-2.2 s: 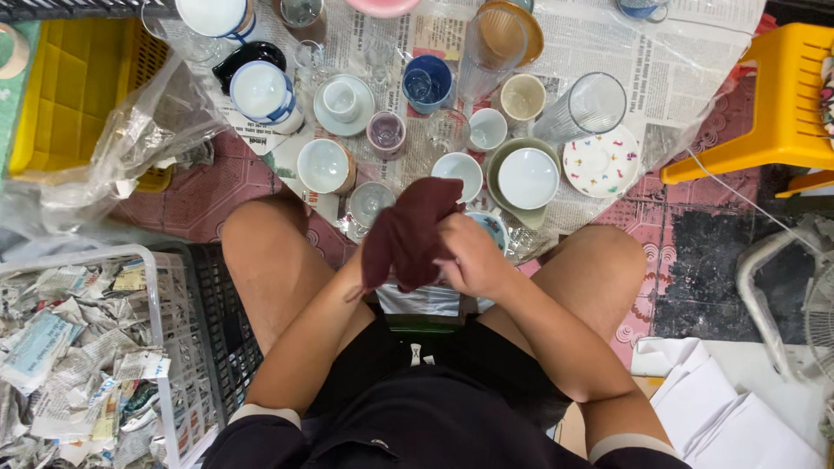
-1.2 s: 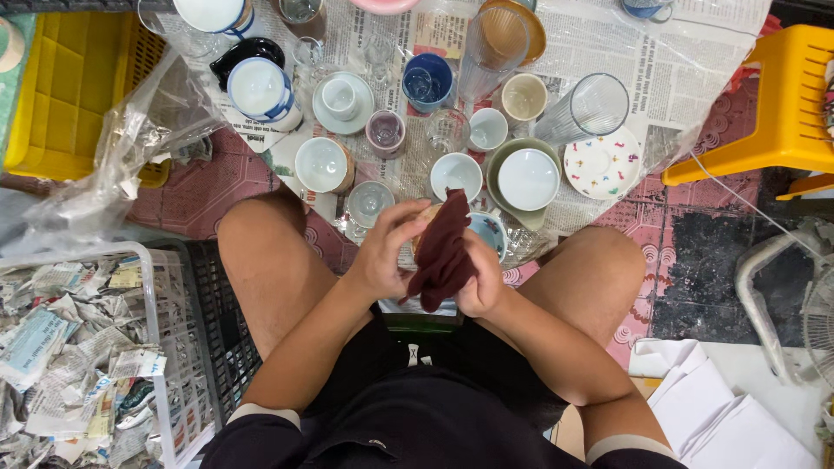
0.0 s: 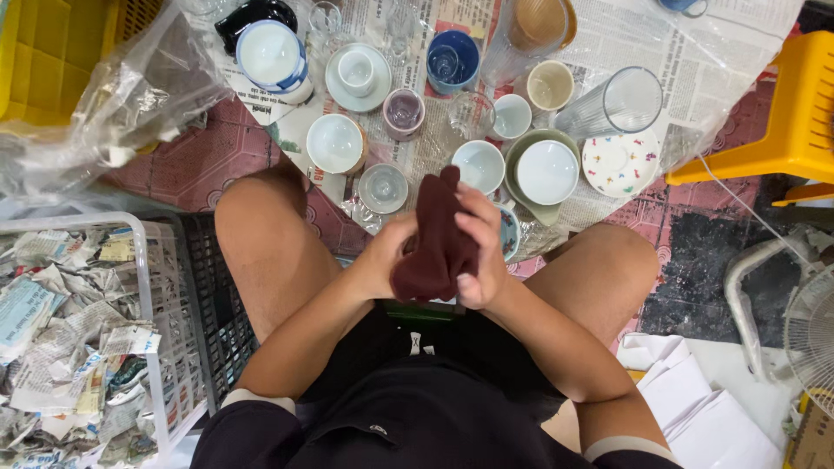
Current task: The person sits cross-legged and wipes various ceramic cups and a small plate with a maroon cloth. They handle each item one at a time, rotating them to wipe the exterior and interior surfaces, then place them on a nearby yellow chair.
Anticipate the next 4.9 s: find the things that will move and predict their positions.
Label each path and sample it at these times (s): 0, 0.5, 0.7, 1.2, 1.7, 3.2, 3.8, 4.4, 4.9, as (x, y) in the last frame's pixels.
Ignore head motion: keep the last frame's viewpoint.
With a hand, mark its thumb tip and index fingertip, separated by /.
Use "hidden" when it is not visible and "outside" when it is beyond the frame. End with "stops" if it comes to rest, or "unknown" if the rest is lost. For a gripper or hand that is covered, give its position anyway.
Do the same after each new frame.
maroon cloth: (434, 242) (407, 216) (432, 222) (430, 262) (412, 263) (683, 234) (656, 273) (701, 237) (776, 236)
small tan ceramic cup: hidden hidden hidden hidden hidden (807, 10) (737, 17) (723, 2) (723, 2)
left hand: (445, 288)/(456, 226) (428, 237)/(423, 201) (428, 250)/(428, 227) (437, 265)/(441, 216) (443, 271)/(457, 237) (737, 52)/outside (689, 43)/outside (600, 130)/(601, 122) (643, 134)/(642, 135)
right hand: (457, 274)/(459, 213) (435, 269)/(453, 224) (440, 272)/(440, 239) (427, 308)/(424, 263) (428, 309)/(455, 280) (745, 240)/(637, 192) (714, 274)/(661, 216) (785, 257)/(746, 207) outside/(819, 205)

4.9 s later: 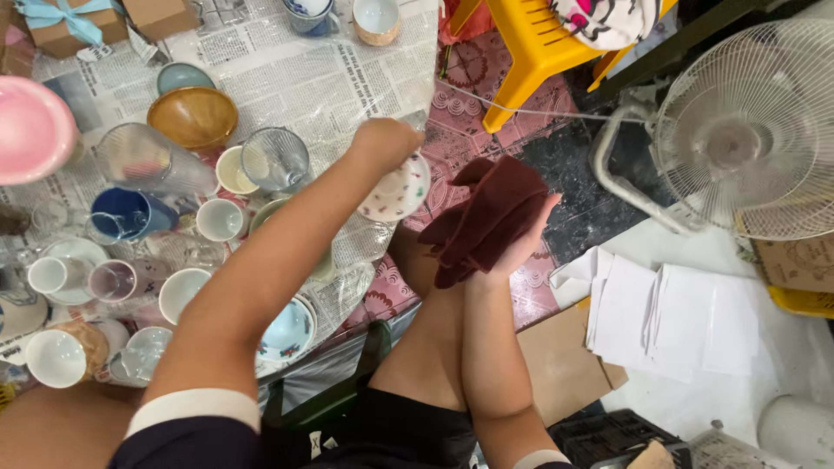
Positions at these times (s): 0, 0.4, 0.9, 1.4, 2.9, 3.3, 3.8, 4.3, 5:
maroon cloth: (490, 218) (468, 216) (359, 207) (220, 239) (175, 372) (222, 348) (227, 334) (221, 331) (223, 326)
small white plate with colorful pattern: (392, 185) (358, 286) (205, 354) (154, 370) (158, 334) (201, 301) (178, 322) (161, 323) (185, 365)
left hand: (401, 146)/(404, 146) (361, 238)/(360, 220) (168, 315)/(212, 290) (141, 346)/(160, 306) (135, 341)/(117, 318) (107, 366)/(77, 349) (173, 353)/(155, 324) (195, 333)/(170, 316) (177, 344)/(182, 324)
right hand: (560, 198)/(499, 176) (542, 176)/(487, 165) (391, 189)/(382, 166) (251, 334)/(236, 320) (217, 325)/(205, 291) (262, 278)/(254, 275) (258, 283)/(248, 267) (265, 311)/(255, 296) (271, 262)/(291, 248)

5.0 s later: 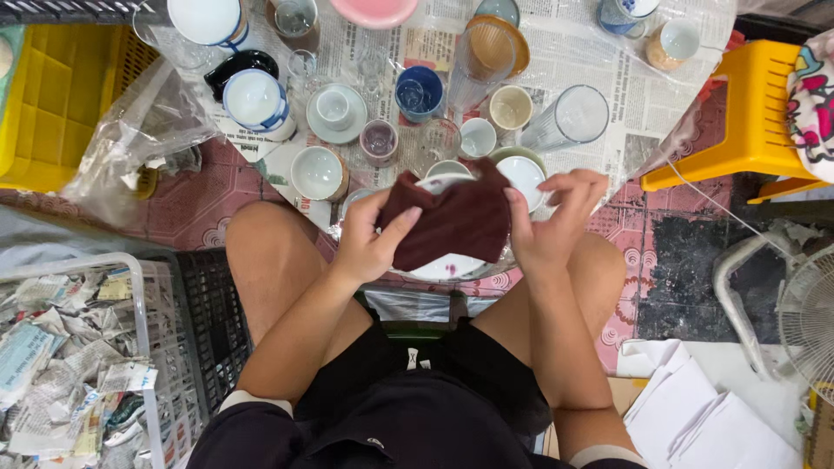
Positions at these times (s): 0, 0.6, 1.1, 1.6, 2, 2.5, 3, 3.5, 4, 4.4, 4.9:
maroon cloth: (447, 219) (436, 200) (442, 218) (432, 214) (447, 209) (444, 213) (438, 234) (428, 218) (438, 205) (444, 205) (416, 165)
small white plate with colorful pattern: (443, 232) (439, 204) (445, 225) (426, 213) (440, 208) (436, 209) (425, 231) (425, 221) (420, 198) (438, 211) (448, 207)
left hand: (417, 211)/(423, 199) (406, 202)/(401, 178) (413, 212)/(410, 200) (414, 202)/(407, 175) (432, 221)/(413, 166) (424, 214)/(408, 162) (420, 247)/(423, 208) (397, 204)/(399, 190) (404, 205)/(398, 179) (408, 207)/(404, 188) (401, 195)/(403, 179)
right hand: (509, 190)/(536, 188) (473, 217)/(474, 200) (485, 224)/(478, 204) (455, 239)/(465, 191) (470, 231)/(473, 203) (471, 232)/(472, 203) (469, 256)/(472, 230) (457, 238)/(465, 198) (469, 235)/(471, 205) (488, 231)/(485, 191) (456, 230)/(456, 207)

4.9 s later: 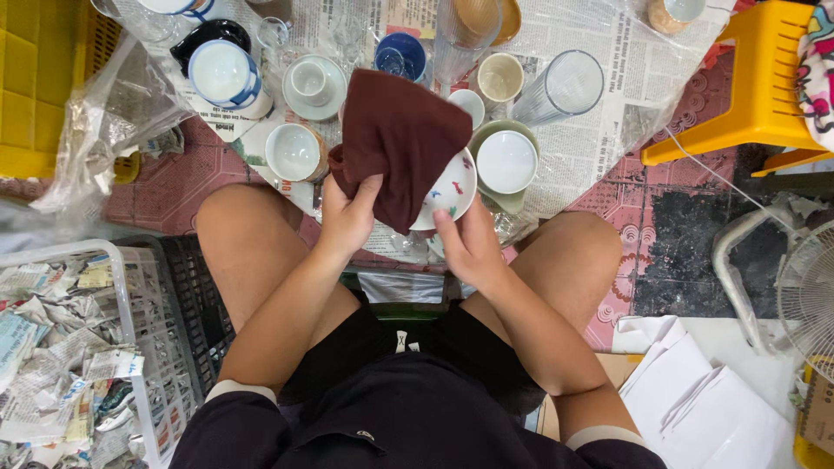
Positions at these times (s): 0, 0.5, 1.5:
maroon cloth: (395, 143) (412, 211) (408, 203)
small white plate with colorful pattern: (430, 186) (420, 252) (427, 238)
left hand: (381, 175)/(382, 159) (389, 216)/(390, 202) (391, 219)/(389, 208)
right hand: (439, 211)/(439, 186) (451, 229)/(437, 212) (463, 237)/(463, 227)

